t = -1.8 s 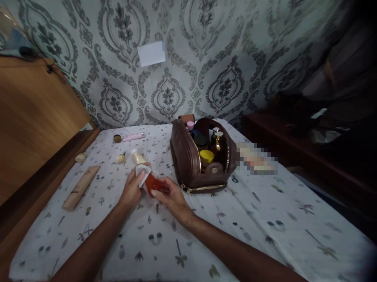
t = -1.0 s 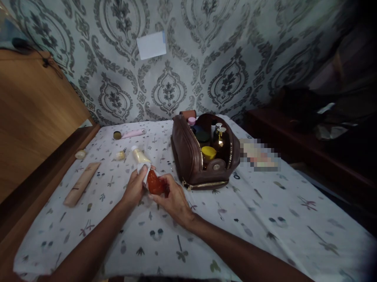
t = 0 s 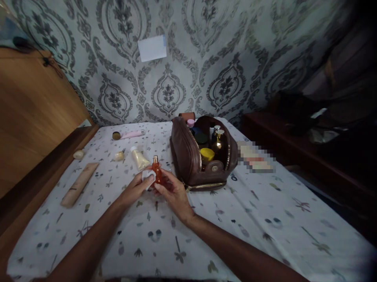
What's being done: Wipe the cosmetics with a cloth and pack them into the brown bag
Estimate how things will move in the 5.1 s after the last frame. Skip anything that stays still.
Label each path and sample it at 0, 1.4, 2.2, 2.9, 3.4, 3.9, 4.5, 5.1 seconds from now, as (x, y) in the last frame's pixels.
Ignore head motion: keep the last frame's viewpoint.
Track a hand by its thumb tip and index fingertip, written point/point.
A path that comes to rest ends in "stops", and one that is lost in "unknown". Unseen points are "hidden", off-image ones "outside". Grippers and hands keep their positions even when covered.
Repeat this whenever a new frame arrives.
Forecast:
white cloth: (148, 177) (145, 177) (143, 175) (134, 172) (145, 176) (147, 176) (135, 172) (138, 173)
amber perfume bottle: (157, 172) (156, 181) (154, 184) (147, 180) (154, 174) (157, 178) (150, 180) (153, 176)
left hand: (154, 175)/(160, 167) (153, 171)/(153, 174) (153, 171)/(154, 174) (144, 163)/(143, 168) (145, 168)/(149, 160) (155, 175)/(152, 162) (142, 163)/(145, 165) (133, 160)/(144, 160)
right hand: (154, 184)/(157, 169) (156, 180)/(160, 174) (153, 188)/(155, 183) (155, 187)/(155, 184) (156, 181)/(154, 175) (156, 188)/(151, 173) (155, 189)/(149, 175) (157, 180)/(157, 173)

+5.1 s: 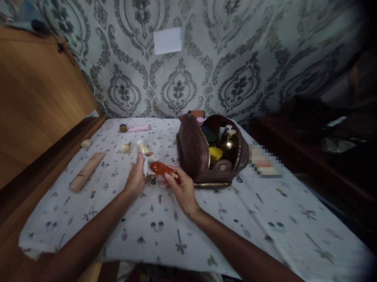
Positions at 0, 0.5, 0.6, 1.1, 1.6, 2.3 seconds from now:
white cloth: (145, 165) (151, 166) (152, 166) (153, 168) (144, 164) (148, 168)
right hand: (165, 174)/(164, 167) (160, 182)/(159, 173) (160, 184)/(158, 173) (163, 177)/(164, 171) (166, 173)/(166, 175) (174, 176)/(170, 179)

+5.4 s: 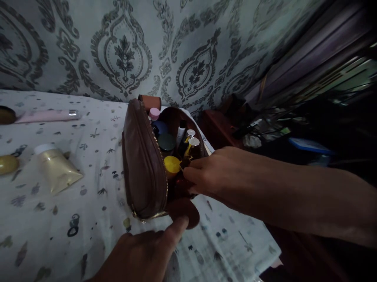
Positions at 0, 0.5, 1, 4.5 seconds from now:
left hand: (168, 259)/(183, 218) (171, 269)/(183, 216) (159, 267)/(181, 214) (70, 252)/(87, 228)

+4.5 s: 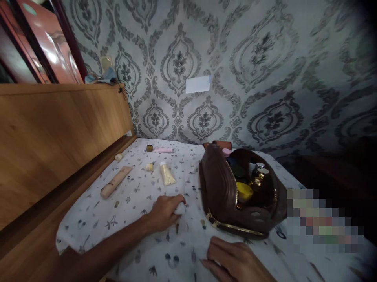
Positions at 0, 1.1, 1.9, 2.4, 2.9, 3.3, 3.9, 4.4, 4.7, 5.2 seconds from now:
white cloth: (179, 208) (156, 174) hidden hidden hidden (179, 201) (180, 202) (176, 210) stops
small cream-yellow jar: (118, 157) (118, 157) hidden hidden hidden (181, 199) (183, 204) (175, 207) (173, 206) (178, 203)
left hand: (177, 214)/(185, 206) (163, 172)/(160, 176) unknown

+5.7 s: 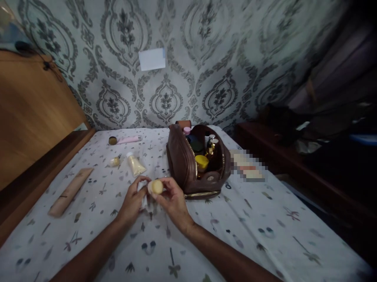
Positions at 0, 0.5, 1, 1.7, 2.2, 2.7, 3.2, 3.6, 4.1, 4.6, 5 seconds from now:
white cloth: (144, 194) (145, 191) (147, 191) (152, 194) (148, 183) (197, 135) (203, 146) (203, 149) (182, 127) (120, 147) (105, 153)
small cream-yellow jar: (156, 187) (155, 190) (156, 191) (158, 192) (155, 186) (206, 141) (205, 155) (204, 158) (201, 154) stops
left hand: (151, 183)/(150, 180) (158, 193)/(155, 187) (157, 191)/(154, 185) (161, 194)/(162, 185) (158, 182)/(156, 173) (210, 142)/(206, 134) (207, 152)/(206, 144) (203, 156)/(204, 146) (196, 130)/(186, 133) (122, 135)/(128, 146) (109, 152)/(112, 148)
right hand: (152, 193)/(157, 184) (152, 199)/(154, 187) (151, 199)/(155, 187) (152, 200)/(153, 189) (153, 201)/(157, 181) (156, 202)/(154, 191) (156, 204)/(153, 194) (157, 204)/(154, 195) (157, 202)/(153, 195) (155, 194)/(153, 194) (153, 193)/(152, 195)

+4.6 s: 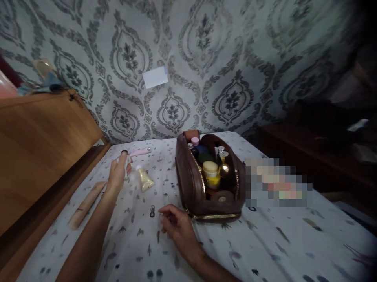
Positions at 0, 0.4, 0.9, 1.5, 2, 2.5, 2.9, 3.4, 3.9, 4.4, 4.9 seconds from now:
white cloth: (126, 164) (115, 168) (124, 176) (153, 204) (155, 206) (156, 208) (155, 212) (151, 210) (157, 221) (162, 219) (158, 213)
small cream-yellow jar: (126, 176) (126, 176) (128, 176) (164, 200) (162, 212) (160, 223) (164, 210) (160, 204) (164, 204) (167, 212) (164, 208)
left hand: (127, 153)/(134, 162) (119, 167)/(122, 163) (129, 173)/(130, 172) (161, 201)/(164, 195) unknown
right hand: (159, 215)/(158, 215) (156, 214)/(157, 215) (157, 215)/(156, 217) (167, 213)/(158, 203) (154, 226)/(156, 211) (154, 229)/(156, 215) (157, 217)/(162, 203) (158, 213)/(162, 200) (159, 212)/(166, 203) (162, 220)/(162, 209) (159, 222)/(161, 205)

